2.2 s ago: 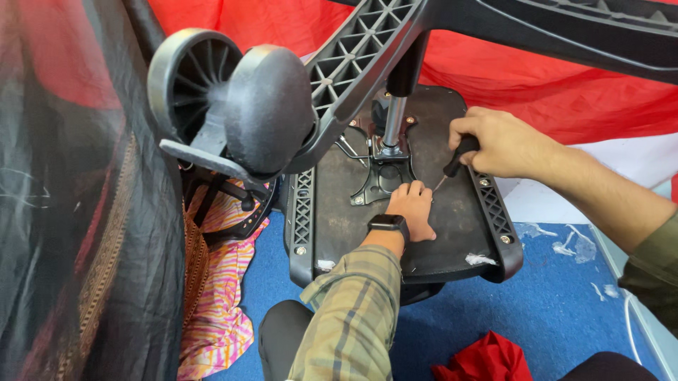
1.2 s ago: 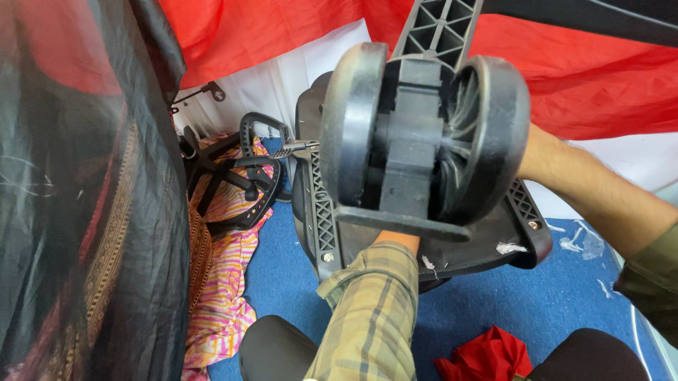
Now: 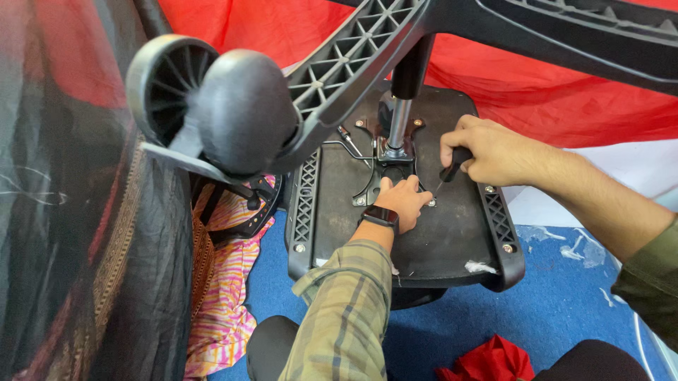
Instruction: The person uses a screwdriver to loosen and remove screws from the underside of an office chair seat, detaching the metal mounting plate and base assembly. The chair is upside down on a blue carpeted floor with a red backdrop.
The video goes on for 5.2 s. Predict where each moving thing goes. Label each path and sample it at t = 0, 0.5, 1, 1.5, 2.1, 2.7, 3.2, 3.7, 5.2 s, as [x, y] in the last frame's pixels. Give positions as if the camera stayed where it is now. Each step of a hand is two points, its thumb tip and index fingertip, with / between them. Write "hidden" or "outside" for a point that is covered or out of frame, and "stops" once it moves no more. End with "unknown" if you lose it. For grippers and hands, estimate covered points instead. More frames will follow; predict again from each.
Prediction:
left hand: [413, 214]/[428, 204] [426, 215]/[429, 194] [426, 214]/[430, 199] [424, 215]/[428, 198] [425, 218]/[431, 199] stops
right hand: [466, 172]/[448, 164] [456, 168]/[446, 159] [459, 176]/[451, 166] [449, 175]/[438, 145] [451, 155]/[471, 130] [451, 165]/[449, 147] [451, 166]/[457, 132] [453, 152]/[474, 129] [459, 164]/[460, 148]

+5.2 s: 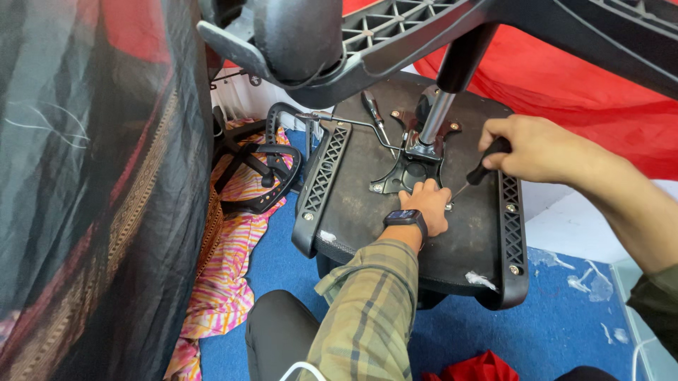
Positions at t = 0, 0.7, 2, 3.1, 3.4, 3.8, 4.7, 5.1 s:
black-handled screwdriver: [479, 173] [475, 174] [480, 172] [482, 173] [481, 171] [479, 178] [548, 216] [570, 231]
left hand: [438, 222]/[446, 203] [436, 219]/[446, 202] [438, 222]/[449, 203] [439, 222]/[450, 201] [440, 223]/[449, 201] [439, 226]/[447, 203] [447, 229]/[445, 198] [462, 231]/[452, 195]
right hand: [485, 166]/[489, 151] [469, 167]/[479, 130] [485, 153]/[503, 143] [487, 168]/[489, 156] [483, 163]/[485, 148] [491, 180]/[481, 166] [550, 200]/[566, 195] [578, 225]/[589, 211]

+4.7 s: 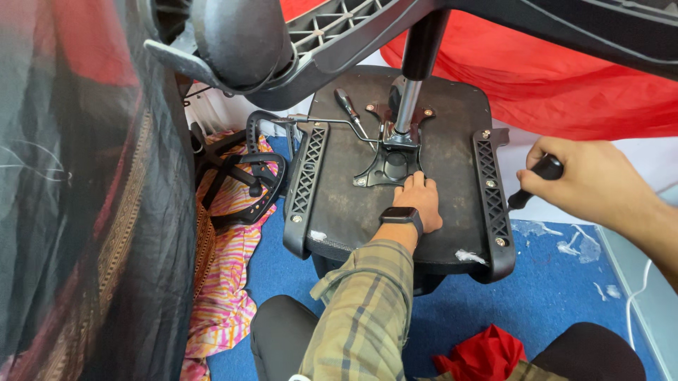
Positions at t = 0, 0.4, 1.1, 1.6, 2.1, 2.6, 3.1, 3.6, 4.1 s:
black-handled screwdriver: [524, 194] [547, 206] [549, 212] [547, 212] [545, 215] [543, 211] [538, 215] [546, 211] [545, 211]
left hand: [433, 217]/[428, 187] [448, 217]/[434, 183] [505, 271]/[476, 223] [488, 278]/[478, 223] [464, 274]/[477, 214] [459, 255]/[475, 209] [457, 254]/[477, 207] [457, 254]/[479, 207] [460, 248]/[479, 209]
right hand: [524, 177]/[539, 171] [554, 199]/[563, 184] [561, 209]/[567, 195] [560, 207]/[569, 192] [562, 211]/[567, 196] [544, 201]/[571, 199] [549, 217]/[557, 204] [552, 195]/[584, 190] [550, 206]/[571, 172]

